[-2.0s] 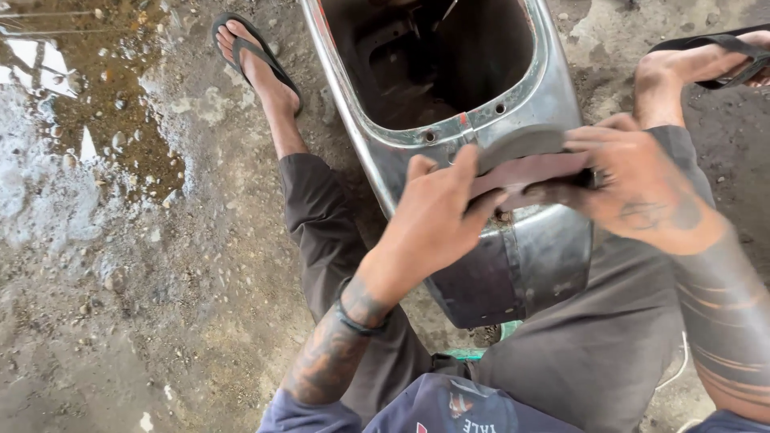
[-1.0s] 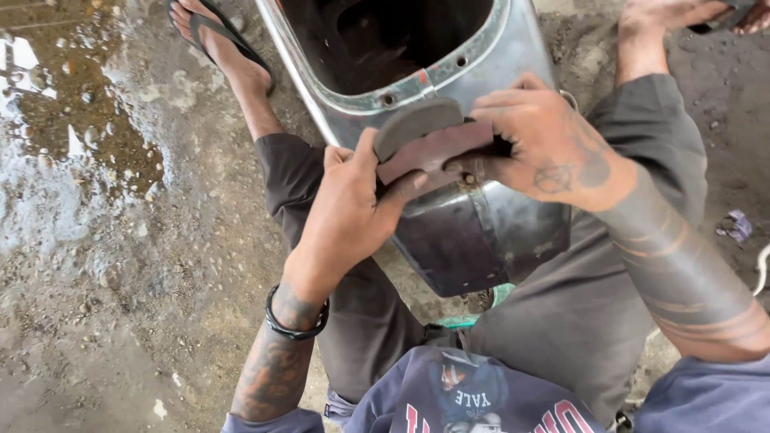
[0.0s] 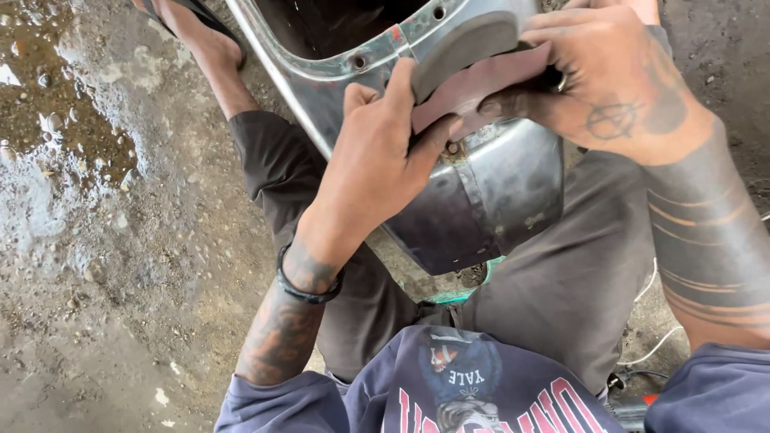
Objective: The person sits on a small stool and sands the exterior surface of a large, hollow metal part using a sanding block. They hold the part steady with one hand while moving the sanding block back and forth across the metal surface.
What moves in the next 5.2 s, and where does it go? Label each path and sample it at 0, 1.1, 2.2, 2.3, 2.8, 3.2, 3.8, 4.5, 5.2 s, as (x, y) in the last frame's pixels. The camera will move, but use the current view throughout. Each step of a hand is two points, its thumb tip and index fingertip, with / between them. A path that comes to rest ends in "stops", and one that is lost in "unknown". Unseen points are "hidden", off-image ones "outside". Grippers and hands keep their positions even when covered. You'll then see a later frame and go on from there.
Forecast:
grey sanding block with reddish sandpaper: (475, 69) (452, 64) (535, 23) (531, 38) (485, 46) (471, 55) (473, 96) (503, 111) (479, 129)
left hand: (447, 128)/(411, 67) (428, 114)/(394, 56) (418, 95)/(407, 63) (403, 99)/(396, 68) (423, 110)/(406, 67) (438, 101)/(412, 81) (433, 113)/(419, 110) (364, 112)/(381, 72) (353, 95)/(361, 40)
right hand: (499, 113)/(512, 61) (480, 101)/(478, 60) (519, 69)/(511, 26) (515, 77)/(506, 38) (484, 83)/(490, 47) (480, 96)/(486, 57) (497, 92)/(479, 68) (525, 109)/(497, 88) (506, 139)/(476, 109)

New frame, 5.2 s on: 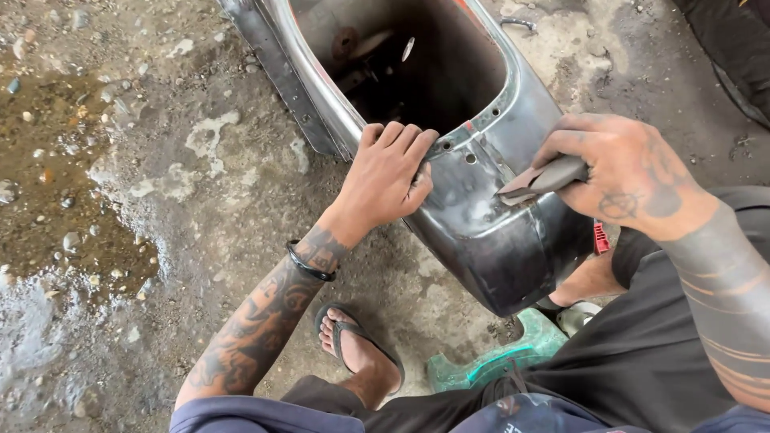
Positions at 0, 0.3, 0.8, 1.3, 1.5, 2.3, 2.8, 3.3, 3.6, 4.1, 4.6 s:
grey sanding block with reddish sandpaper: (547, 179) (548, 179) (552, 183) (551, 192) (551, 185) (554, 184) (554, 190) (581, 178) (594, 173) (553, 196) (622, 164)
left hand: (425, 171)/(431, 130) (432, 182)/(443, 130) (519, 220)/(517, 182) (510, 213)/(512, 195) (497, 219)/(507, 194) (495, 220)/(494, 210) (497, 225)/(496, 216) (480, 204)/(487, 186) (470, 197)/(480, 154) (443, 182)/(446, 137) (444, 180)/(448, 137)
right hand: (570, 184)/(545, 166) (569, 192)/(544, 173) (579, 193)/(547, 167) (525, 214)/(586, 131) (496, 209)/(615, 129) (503, 204)/(589, 135) (503, 206)/(585, 144) (527, 181)/(595, 159) (552, 169)/(591, 159) (523, 185)/(560, 173) (600, 158)/(669, 136)

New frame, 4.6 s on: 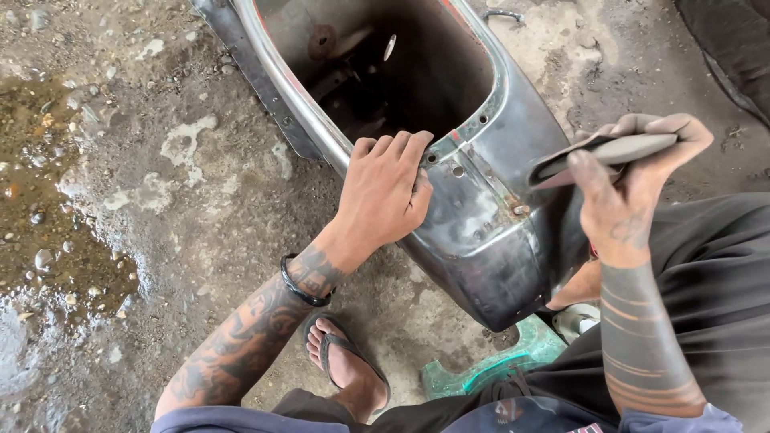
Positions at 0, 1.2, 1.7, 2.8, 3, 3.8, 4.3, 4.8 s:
grey sanding block with reddish sandpaper: (605, 156) (542, 142) (541, 171) (542, 195) (597, 175) (510, 235) (511, 232) (539, 191)
left hand: (423, 179)/(426, 134) (516, 223)/(490, 136) (495, 189)/(484, 177) (512, 211)/(505, 182) (489, 182)/(475, 129) (458, 176)/(449, 135) stops
right hand: (582, 151)/(652, 126) (547, 129)/(575, 118) (543, 201)/(554, 140) (532, 222)/(506, 181) (621, 191)/(570, 153) (529, 260)/(500, 209) (535, 243)/(507, 209) (558, 202)/(539, 161)

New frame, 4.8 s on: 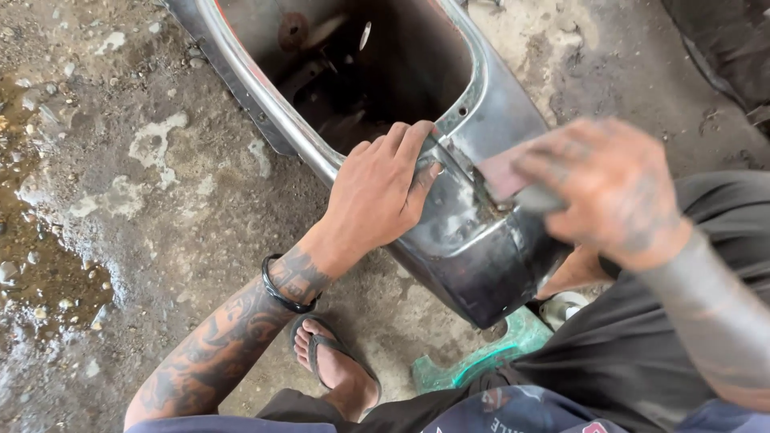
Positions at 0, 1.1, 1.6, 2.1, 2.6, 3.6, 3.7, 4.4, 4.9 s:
grey sanding block with reddish sandpaper: (523, 180) (493, 151) (505, 158) (494, 154) (502, 185) (496, 179) (489, 171) (490, 180) (483, 172)
left hand: (436, 166)/(430, 122) (468, 183)/(456, 158) (473, 195)/(460, 164) (464, 186)/(450, 166) (469, 202)/(455, 192) (463, 197)/(455, 178) (462, 184)/(448, 170) (466, 198)/(450, 183) (460, 194)/(445, 183)
right hand: (543, 192)/(523, 149) (507, 190)/(495, 157) (517, 196)/(496, 153) (503, 186)/(486, 156) (519, 198)/(486, 179) (511, 194)/(495, 168) (506, 185)/(485, 161) (509, 194)/(488, 171) (513, 188)/(486, 168)

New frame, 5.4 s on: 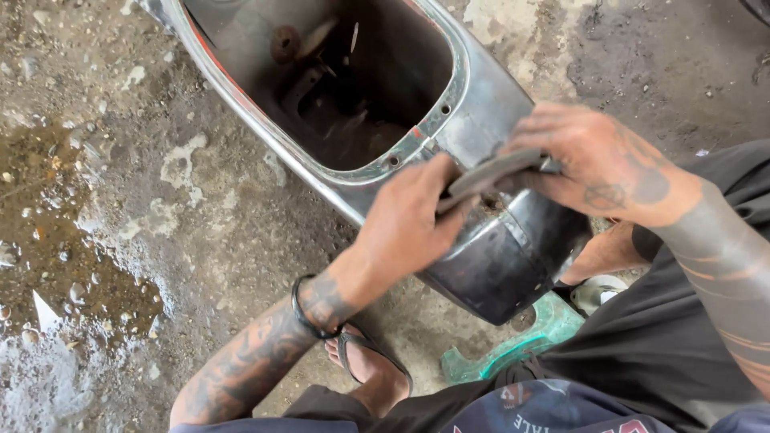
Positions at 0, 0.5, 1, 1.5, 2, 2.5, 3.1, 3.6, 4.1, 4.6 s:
grey sanding block with reddish sandpaper: (496, 174) (499, 156) (509, 165) (516, 149) (517, 152) (507, 151) (503, 159) (509, 158) (506, 162) (513, 178)
left hand: (472, 193)/(452, 185) (476, 179)/(460, 164) (466, 193)/(466, 169) (477, 185)/(463, 169) (478, 179)/(472, 164) (474, 173)/(467, 161) (465, 178)/(461, 164) (471, 180)/(460, 171) (468, 183)/(462, 177) (468, 196)/(467, 184)
right hand: (527, 183)/(497, 162) (521, 172)/(502, 151) (530, 191)/(509, 165) (515, 188)/(510, 151) (509, 178)/(495, 153) (499, 171)/(494, 147) (499, 175)/(486, 151) (508, 179)/(489, 153) (504, 178)/(484, 152) (525, 193)/(491, 163)

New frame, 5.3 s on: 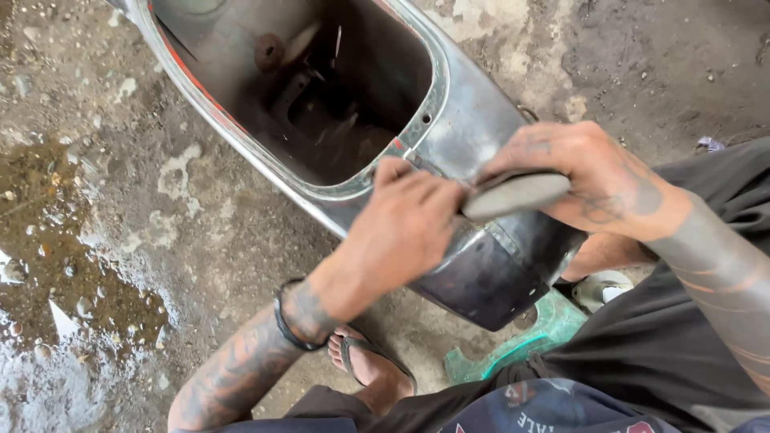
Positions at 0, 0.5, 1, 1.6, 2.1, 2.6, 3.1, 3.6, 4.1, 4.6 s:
grey sanding block with reddish sandpaper: (514, 194) (504, 183) (514, 191) (510, 193) (500, 205) (528, 145) (475, 161) (460, 175) (465, 176) (471, 186)
left hand: (454, 204)/(465, 190) (454, 199)/(450, 187) (458, 206)/(458, 193) (436, 244)/(455, 185) (385, 183)/(382, 131) (395, 187)/(392, 136) (457, 193)/(423, 192) (456, 196)/(440, 183) (454, 195)/(447, 176) (446, 196)/(450, 176)
right hand: (519, 205)/(481, 177) (512, 193)/(482, 161) (530, 201)/(488, 174) (526, 201)/(484, 175) (495, 208)/(472, 189) (504, 174)/(491, 148) (474, 188)/(473, 168) (493, 181)/(454, 147) (496, 187)/(464, 151) (509, 191)/(484, 171)

